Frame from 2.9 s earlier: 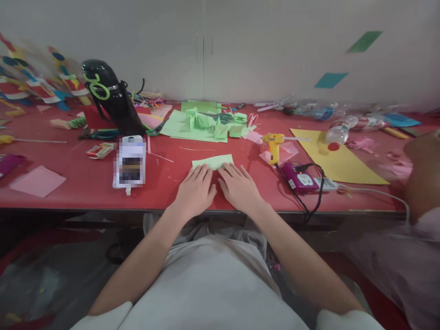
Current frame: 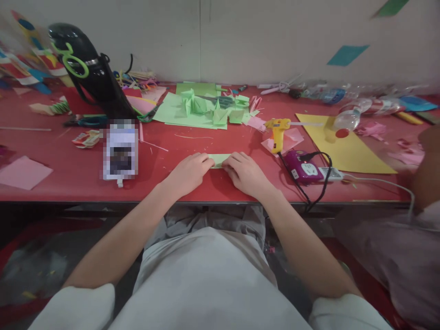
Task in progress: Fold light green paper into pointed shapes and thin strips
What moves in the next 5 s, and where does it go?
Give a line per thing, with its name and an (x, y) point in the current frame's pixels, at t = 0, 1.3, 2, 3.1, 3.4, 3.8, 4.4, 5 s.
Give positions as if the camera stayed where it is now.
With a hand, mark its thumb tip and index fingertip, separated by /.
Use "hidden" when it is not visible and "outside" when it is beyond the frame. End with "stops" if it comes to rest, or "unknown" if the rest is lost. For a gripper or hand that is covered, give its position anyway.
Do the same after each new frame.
left hand: (200, 167)/(211, 169) (211, 182)/(214, 171) (211, 181)/(214, 170) (196, 170)/(208, 171) (197, 170)/(206, 170) (201, 171)/(205, 173) (205, 180)/(208, 171) (209, 183)/(211, 169)
right hand: (227, 167)/(224, 169) (228, 180)/(217, 169) (228, 179)/(217, 167) (228, 166)/(224, 168) (228, 166)/(223, 168) (231, 166)/(223, 168) (234, 172)/(220, 167) (233, 174)/(220, 169)

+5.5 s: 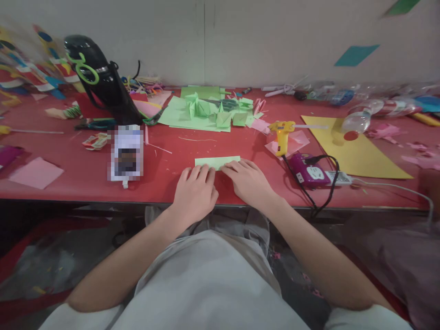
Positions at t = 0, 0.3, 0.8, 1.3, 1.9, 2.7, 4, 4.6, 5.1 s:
left hand: (213, 185)/(216, 170) (213, 186)/(215, 169) (206, 173)/(212, 173) (204, 173)/(208, 173) (204, 173)/(210, 173) (203, 168)/(210, 170) (196, 175)/(207, 176) (208, 189)/(217, 175) (210, 195)/(213, 177)
right hand: (235, 176)/(222, 170) (236, 177)/(222, 171) (233, 172)/(222, 171) (232, 171)/(223, 172) (234, 170)/(224, 171) (231, 166)/(229, 168) (233, 171)/(231, 170) (232, 178)/(218, 178) (230, 188)/(220, 175)

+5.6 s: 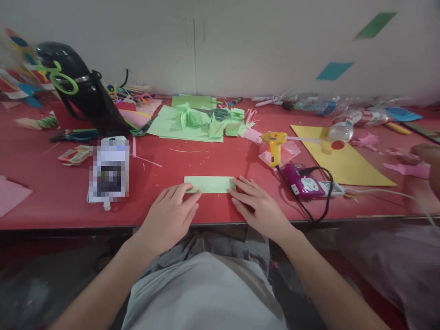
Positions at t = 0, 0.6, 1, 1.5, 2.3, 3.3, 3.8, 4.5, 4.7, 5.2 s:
left hand: (194, 205)/(200, 193) (189, 197)/(196, 196) (188, 205)/(196, 196) (185, 191)/(192, 195) (190, 200)/(201, 193) (186, 190)/(193, 193) (186, 190)/(192, 192) (183, 192)/(192, 195) (184, 194)/(191, 197) (186, 194)/(192, 195)
right hand: (236, 200)/(228, 192) (235, 193)/(232, 196) (235, 193)/(230, 195) (232, 187)/(230, 193) (236, 199)/(222, 193) (233, 191)/(227, 191) (230, 190)/(228, 191) (232, 186)/(225, 188) (235, 188)/(225, 189) (234, 191)/(228, 193)

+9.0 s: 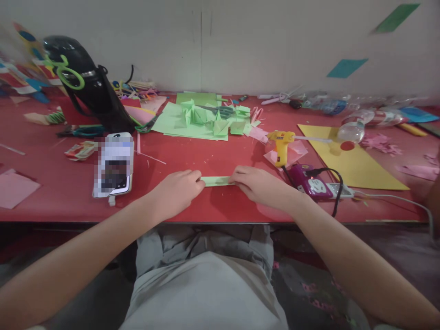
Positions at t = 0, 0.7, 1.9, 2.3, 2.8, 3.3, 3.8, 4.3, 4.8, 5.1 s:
light green paper strip: (217, 181) (217, 181) (216, 179) (217, 180) (217, 179) (216, 178) (215, 178) (218, 180) (217, 176) (208, 170)
left hand: (187, 188)/(196, 190) (190, 188)/(195, 192) (190, 186)/(197, 188) (188, 184)/(197, 186) (187, 182)/(197, 185) (190, 180)/(199, 183) (191, 184)/(196, 185) (208, 193)/(206, 177) (211, 180)/(210, 167) (208, 174)/(204, 160)
right hand: (240, 183)/(229, 185) (241, 181)/(233, 185) (243, 179)/(234, 182) (237, 181)/(235, 185) (246, 181)/(234, 182) (240, 178)/(235, 181) (242, 182)/(234, 185) (238, 189)/(232, 186) (233, 192)/(224, 193) (218, 190)/(211, 187)

